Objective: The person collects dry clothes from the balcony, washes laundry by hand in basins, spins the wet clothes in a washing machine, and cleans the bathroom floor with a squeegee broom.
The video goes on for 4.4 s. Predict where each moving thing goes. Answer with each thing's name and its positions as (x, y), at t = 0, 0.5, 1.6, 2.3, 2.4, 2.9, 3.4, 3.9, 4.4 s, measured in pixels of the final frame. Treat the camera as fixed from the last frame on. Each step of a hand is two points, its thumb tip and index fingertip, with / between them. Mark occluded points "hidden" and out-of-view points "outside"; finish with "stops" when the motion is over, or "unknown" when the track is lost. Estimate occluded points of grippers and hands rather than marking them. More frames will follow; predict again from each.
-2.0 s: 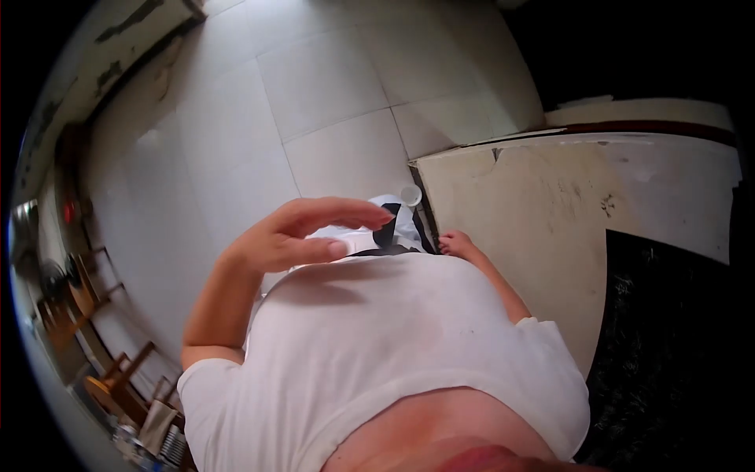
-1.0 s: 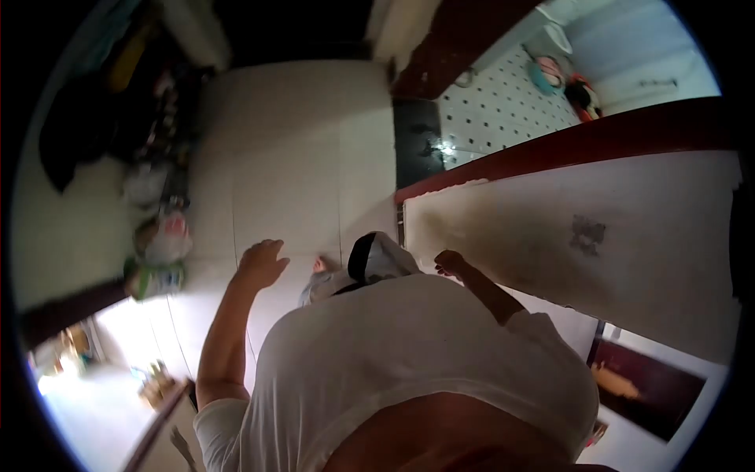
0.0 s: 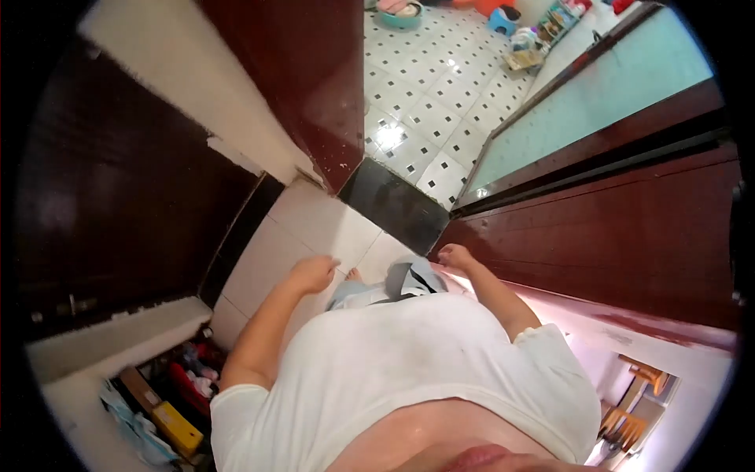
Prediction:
left hand: (335, 273)/(338, 268) (432, 144)/(435, 142) (445, 13)/(443, 17) outside outside outside outside outside outside
right hand: (438, 253)/(437, 253) (464, 185)/(462, 187) (493, 91)/(493, 94) outside/(457, 3) outside/(457, 2) outside outside (406, 5)/(410, 5) (409, 4)/(414, 5)

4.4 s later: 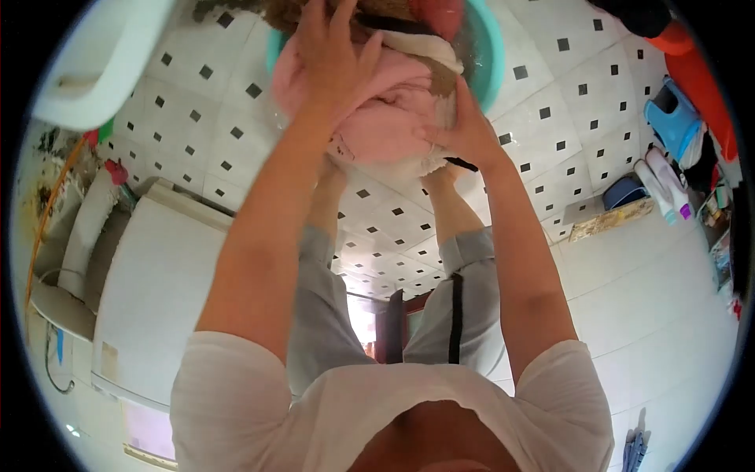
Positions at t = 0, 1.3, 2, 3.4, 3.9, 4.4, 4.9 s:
bundle of pink, brown and cream laundry: (372, 88) (360, 155) (397, 366) (137, 432) (142, 417) (142, 410) (154, 401)
left hand: (383, 38)/(352, 4) (333, 225)/(326, 185) outside outside/(149, 462) (158, 438)/(154, 426) (155, 428)/(151, 418) (173, 425)/(170, 421)
right hand: (422, 129)/(459, 71) (436, 63)/(430, 83) (366, 408)/(363, 333) (121, 441)/(123, 433) (106, 414)/(100, 401) (138, 426)/(133, 419) (144, 404)/(137, 398)

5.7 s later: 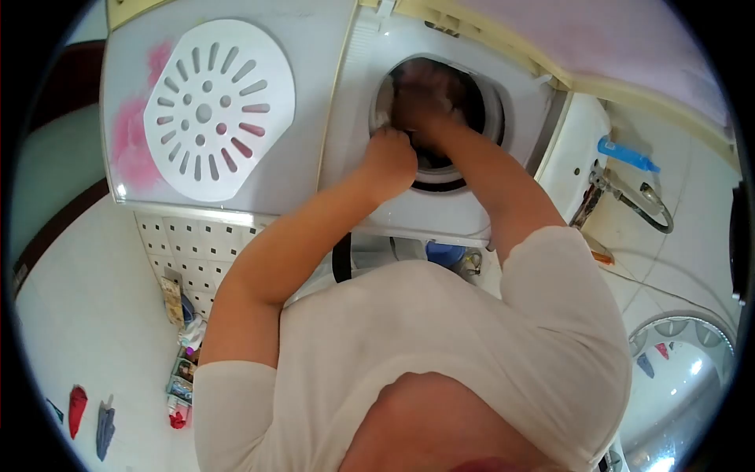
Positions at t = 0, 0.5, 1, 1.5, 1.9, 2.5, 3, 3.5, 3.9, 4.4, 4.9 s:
bundle of pink, brown and cream laundry: (419, 106) (426, 138) (419, 131) (417, 115) (430, 115) (418, 178) (418, 178) hidden hidden hidden hidden
white perforated plastic spin cover: (216, 112) (216, 112) (216, 112) (216, 112) (208, 109) (239, 96) (432, 149) (442, 108) (444, 115) (438, 122) (437, 122)
left hand: (403, 165)/(399, 160) (408, 154)/(409, 143) (393, 199)/(394, 189) (392, 198)/(395, 188) (221, 165)/(180, 147) (186, 180)/(181, 162) (375, 280)/(383, 253) (324, 271)/(324, 250) (319, 277)/(316, 258) (326, 264)/(322, 244) (316, 264)/(312, 242)
right hand: (402, 117)/(403, 109) (465, 134)/(458, 115) (415, 141)/(430, 85) (422, 140)/(420, 106) (437, 149)/(436, 134) (212, 180)/(211, 147) (425, 157)/(429, 136) (425, 101)/(423, 90) (423, 128)/(417, 107) (427, 150)/(403, 108) (422, 148)/(392, 100)

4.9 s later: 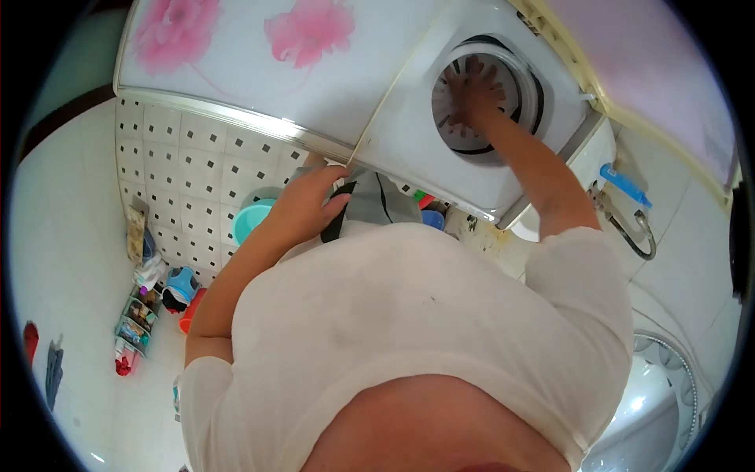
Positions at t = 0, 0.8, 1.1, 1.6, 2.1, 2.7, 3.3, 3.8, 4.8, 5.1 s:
white perforated plastic spin cover: (475, 100) (480, 152) (480, 152) hidden hidden hidden hidden hidden hidden hidden
washing machine spin tub lid: (643, 71) (649, 52) (530, 141) (465, 180) stops
left hand: (344, 197)/(344, 172) (310, 220)/(308, 198) (276, 232)/(272, 209) (207, 256)/(200, 238) (226, 273)/(219, 262) (242, 289)/(247, 286) (188, 301)/(193, 296) (188, 311)/(193, 306) (199, 333)/(200, 327) (182, 330)/(183, 324)

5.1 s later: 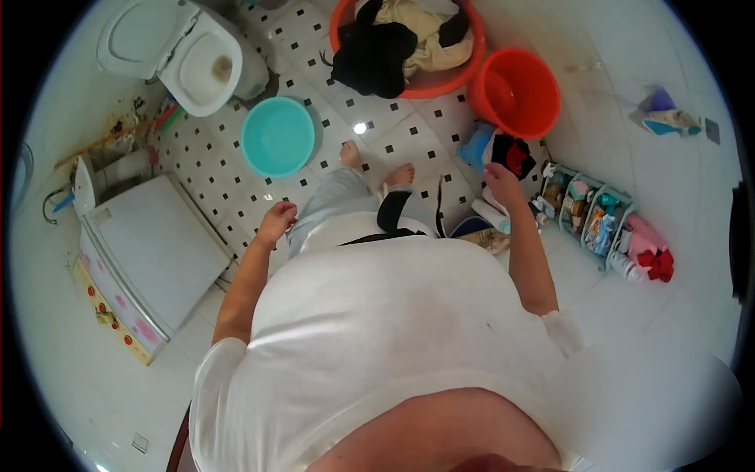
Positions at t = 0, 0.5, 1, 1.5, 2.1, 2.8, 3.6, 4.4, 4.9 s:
black garment with drawstring: (374, 59) (374, 59) (374, 59) (374, 59) (374, 59) (375, 62) (358, 84) (177, 173) (234, 148)
left hand: (293, 209)/(294, 206) (270, 180)/(274, 179) (336, 150)/(334, 154) (381, 130)/(376, 134) (385, 129)/(381, 134) (330, 155)/(334, 155) (327, 92)/(347, 79) (146, 193)/(155, 179) (224, 150)/(228, 151)
right hand: (484, 174)/(486, 166) (547, 119)/(549, 116) (586, 61)/(597, 59) (598, 81)/(601, 88) (501, 106)/(500, 113) (373, 65)/(382, 72) (358, 88)/(354, 83) (185, 174)/(184, 168) (284, 128)/(287, 121)

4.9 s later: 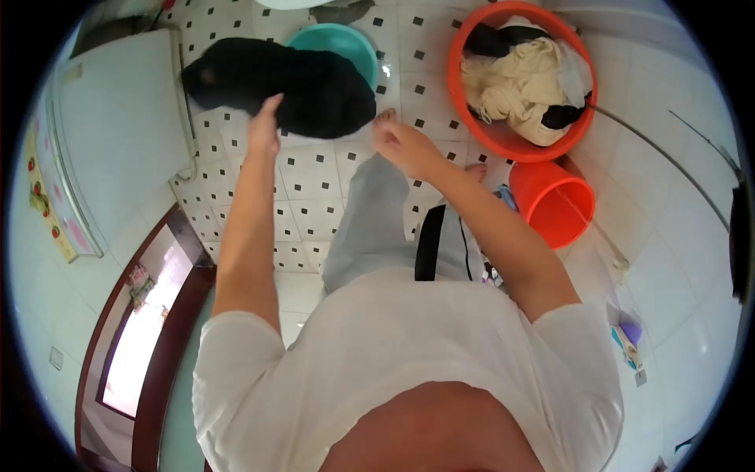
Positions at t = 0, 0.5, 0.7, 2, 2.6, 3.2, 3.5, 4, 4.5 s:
black garment with drawstring: (283, 85) (326, 68) (326, 68) (312, 70) (305, 76) (318, 80) (325, 84) (281, 104) (262, 135)
left hand: (276, 100)/(277, 97) (331, 140)/(329, 135) (334, 131)/(329, 126) (326, 72)/(313, 74) (326, 98)/(322, 90) (314, 88)/(307, 92) (308, 74)/(310, 79) (285, 126)/(300, 119) (258, 220)/(255, 214)
right hand: (381, 147)/(387, 133) (455, 172)/(454, 167) (413, 125)/(414, 120) (331, 74)/(337, 64) (337, 67)/(338, 65) (314, 89)/(316, 79) (311, 74)/(321, 67) (365, 87)/(363, 98) (285, 85)/(265, 92)

